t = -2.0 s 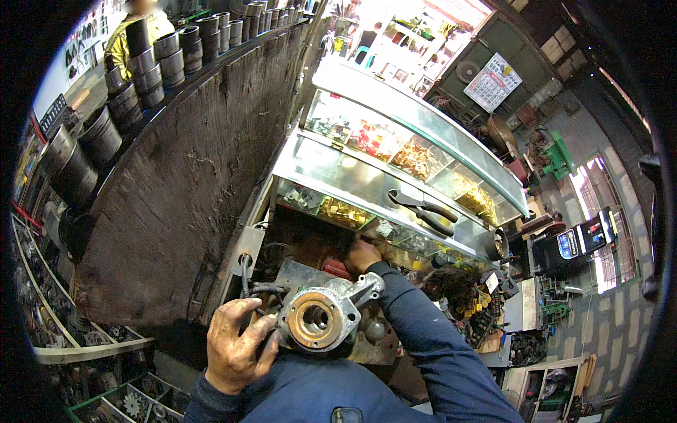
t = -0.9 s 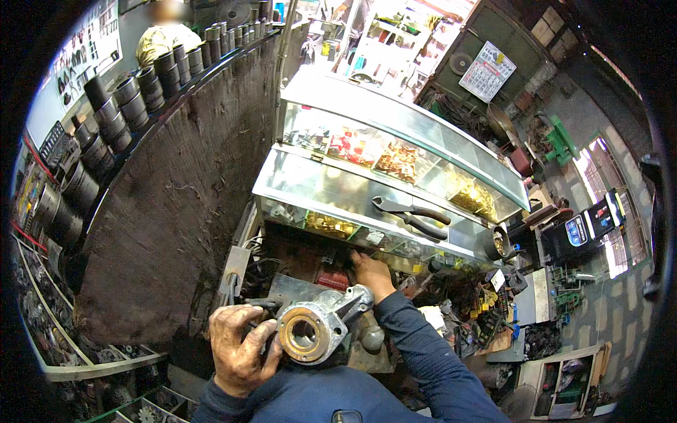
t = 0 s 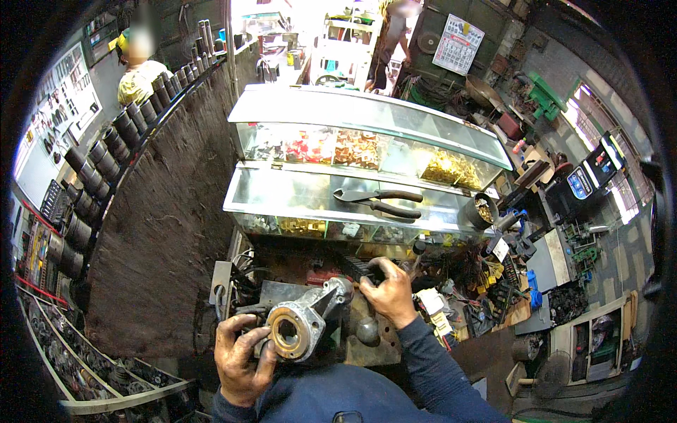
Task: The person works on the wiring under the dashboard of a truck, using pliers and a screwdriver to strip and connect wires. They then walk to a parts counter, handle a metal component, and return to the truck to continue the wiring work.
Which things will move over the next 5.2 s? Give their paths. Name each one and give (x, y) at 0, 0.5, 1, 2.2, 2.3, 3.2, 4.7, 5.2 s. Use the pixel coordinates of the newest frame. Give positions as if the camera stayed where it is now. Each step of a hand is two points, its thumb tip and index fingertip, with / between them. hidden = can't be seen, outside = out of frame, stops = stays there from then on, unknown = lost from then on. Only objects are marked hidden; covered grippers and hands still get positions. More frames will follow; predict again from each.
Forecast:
long black fuse holder strip: (362, 271) (356, 300) (333, 300) (292, 250) (310, 258) (355, 273) hidden hidden
left hand: (272, 346)/(266, 331) (400, 338)/(413, 283) (393, 323)/(373, 289) (294, 261)/(258, 213) (265, 233)/(262, 206) (268, 329)/(261, 309) (270, 334)/(265, 319) (324, 321)/(313, 280)
right hand: (362, 279)/(371, 264) (436, 304)/(431, 281) (404, 312)/(390, 284) (389, 296)/(389, 285) (386, 311)/(391, 276) (354, 262)/(360, 289) (339, 257)/(337, 248) (366, 279)/(364, 254)

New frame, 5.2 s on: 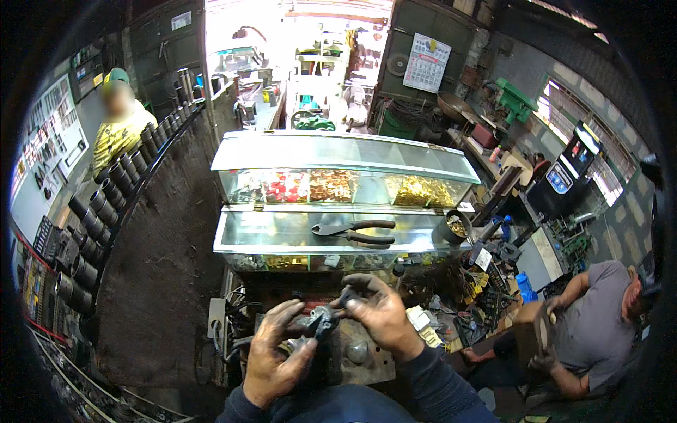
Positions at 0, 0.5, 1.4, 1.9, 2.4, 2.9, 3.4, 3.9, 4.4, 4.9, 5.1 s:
black-handled cutting pliers: (353, 232) (353, 232) (353, 232) (353, 232) (353, 232) (353, 232) (353, 232) (353, 232) (352, 228) (234, 303) (234, 331)
small black fuse holder piece: (323, 320) (264, 307) hidden hidden hidden hidden hidden hidden hidden hidden hidden
glass display case lid: (347, 154) (347, 154) (348, 154) (350, 127) (359, 119) (351, 121) (356, 126) (356, 157) stops
left hand: (313, 345)/(299, 309) (262, 304)/(266, 285) (265, 174)/(259, 155) (274, 108)/(258, 109) (278, 103)/(268, 98) (281, 100)/(266, 101) (273, 106)/(264, 104) (262, 172)/(256, 153) (236, 242)/(238, 204) (185, 285)/(224, 271) (212, 290)/(230, 290)
right hand: (348, 304)/(344, 282) (355, 273)/(364, 244) (356, 236)/(364, 215) (366, 213)/(367, 200) (301, 165)/(303, 164) (297, 173)/(298, 171) (304, 136)/(317, 135) (373, 237)/(374, 211) (363, 247)/(377, 232) (247, 332)/(280, 316) (247, 343)/(272, 309)

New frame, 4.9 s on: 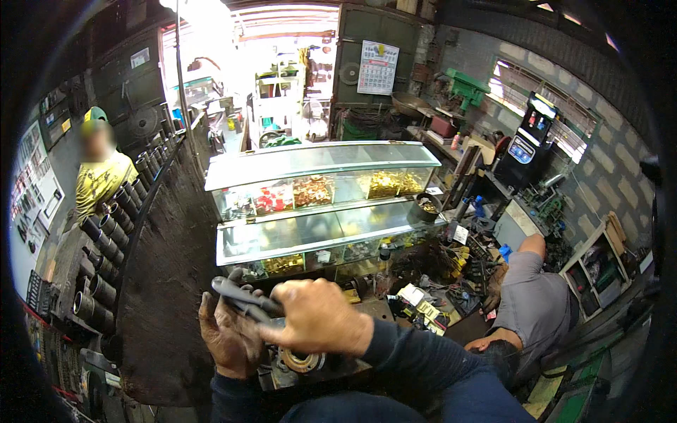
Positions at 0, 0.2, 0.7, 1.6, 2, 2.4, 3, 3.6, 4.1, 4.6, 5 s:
black-handled cutting pliers: (249, 300) (253, 327) (270, 316) (240, 176) (242, 156) (282, 107) (280, 107) (280, 108) (280, 107) (241, 153) (243, 165)
glass display case lid: (323, 162) (323, 162) (323, 162) (323, 162) (327, 161) (326, 138) (324, 136) (324, 136) (323, 137) (329, 155) (330, 160)
left hand: (201, 292)/(234, 275) (224, 296)/(241, 293) (265, 298)/(289, 293) (289, 180)/(283, 171) (287, 156)/(283, 148) (282, 115)/(277, 110) (282, 113)/(277, 110) (282, 113)/(277, 111) (283, 115)/(277, 115) (282, 146)/(280, 137) (289, 164)/(286, 157)
right hand: (265, 325)/(291, 306) (269, 331)/(284, 299) (300, 302)/(273, 284) (399, 193)/(403, 185) (403, 178)/(406, 176) (383, 163)/(378, 166) (378, 174)/(378, 172) (379, 181)/(380, 177) (378, 171)/(378, 170) (415, 194)/(411, 191) (411, 246)/(404, 244)

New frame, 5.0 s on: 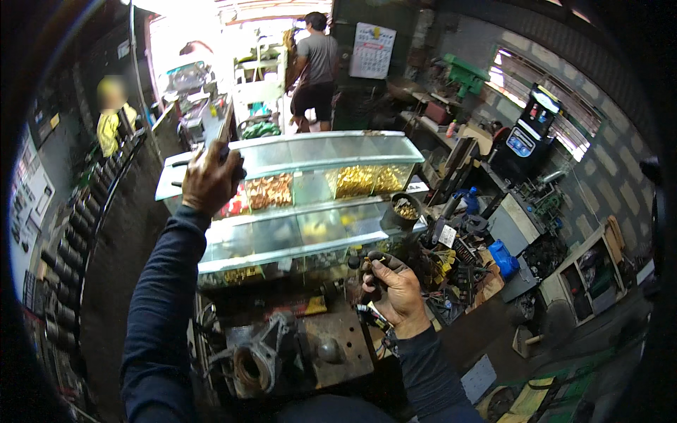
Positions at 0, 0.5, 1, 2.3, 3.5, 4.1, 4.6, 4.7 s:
black-handled cutting pliers: (188, 171) outside outside (126, 421) (56, 253) (71, 189) (92, 159) (98, 153)
glass display case lid: (294, 155) (275, 159) (275, 159) hidden hidden hidden hidden hidden
small brass terminals: (372, 264) (324, 322) hidden hidden hidden hidden hidden hidden
left hand: (240, 165)/(235, 157) outside/(177, 415) outside (125, 419)/outside (59, 245)/(60, 250) (73, 184)/(74, 185) (96, 153)/(96, 155) (102, 147)/(102, 148)
right hand: (378, 261)/(371, 257) (352, 317)/(307, 301) outside (91, 354)/(95, 360) (69, 221)/(70, 225) (90, 178)/(89, 179) (109, 149)/(109, 151) (117, 146)/(117, 148)

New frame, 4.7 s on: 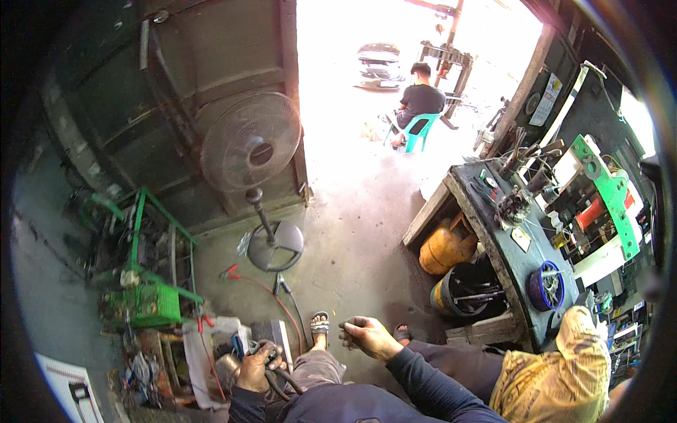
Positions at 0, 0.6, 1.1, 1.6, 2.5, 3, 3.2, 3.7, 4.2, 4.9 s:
black-handled cutting pliers: (275, 375) (350, 164) (352, 114) (353, 81) (319, 84) (304, 92) (301, 97) hidden hidden hidden
left hand: (267, 343)/(270, 346) (355, 152)/(357, 154) (350, 106)/(353, 109) (350, 76)/(351, 79) (313, 80)/(315, 82) (301, 87)/(301, 89) (299, 93)/(299, 94) (305, 105)/(304, 107) (314, 109)/(313, 110) (324, 102)/(323, 103)
right hand: (348, 325)/(341, 327) (398, 191)/(394, 197) (389, 117)/(385, 117) (382, 96)/(380, 97) (355, 92)/(353, 93) (351, 98)/(350, 98) (351, 97)/(350, 96) (356, 104)/(356, 105) (372, 117)/(376, 121) (375, 120)/(379, 123)

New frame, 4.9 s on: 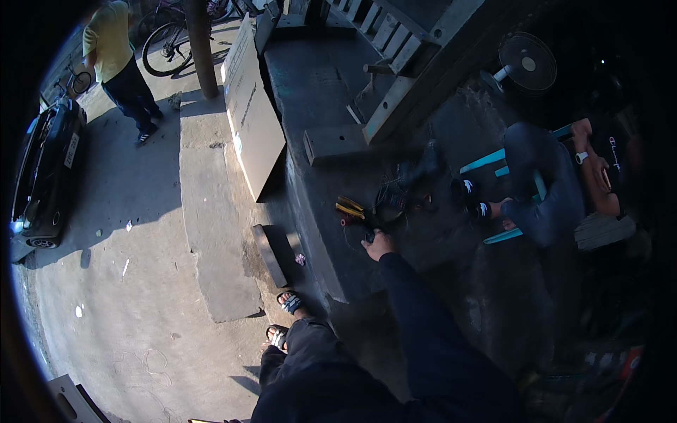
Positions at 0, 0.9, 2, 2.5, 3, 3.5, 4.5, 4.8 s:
black-handled cutting pliers: hidden (315, 290) (306, 309) (294, 299) (296, 307) (306, 297) (298, 310) (293, 303)
yellow-handled wire stripper: (353, 210) (353, 210) (341, 187) (335, 185) (335, 185) (335, 185) (343, 191) (356, 173)
test light probe with wire and red clip: (347, 223) (347, 223) (347, 223) (344, 239) (420, 212) (319, 267) (301, 271) (289, 270)
black electrical tape roll: (369, 236) (334, 284) hidden hidden hidden hidden hidden hidden
left hand: (232, 418)/(232, 417) (330, 257)/(328, 273) (315, 280)/(317, 286) (305, 271)/(308, 279) (304, 276)/(308, 284) (324, 271)/(321, 278) (313, 287)/(311, 287) (305, 281)/(304, 280)
right hand: (365, 243)/(376, 233) (333, 290)/(329, 291) (362, 183)/(360, 180) (354, 249)/(359, 236) (413, 213)/(409, 222) (324, 300)/(326, 295) (361, 188)/(358, 185) (367, 176)/(366, 168)

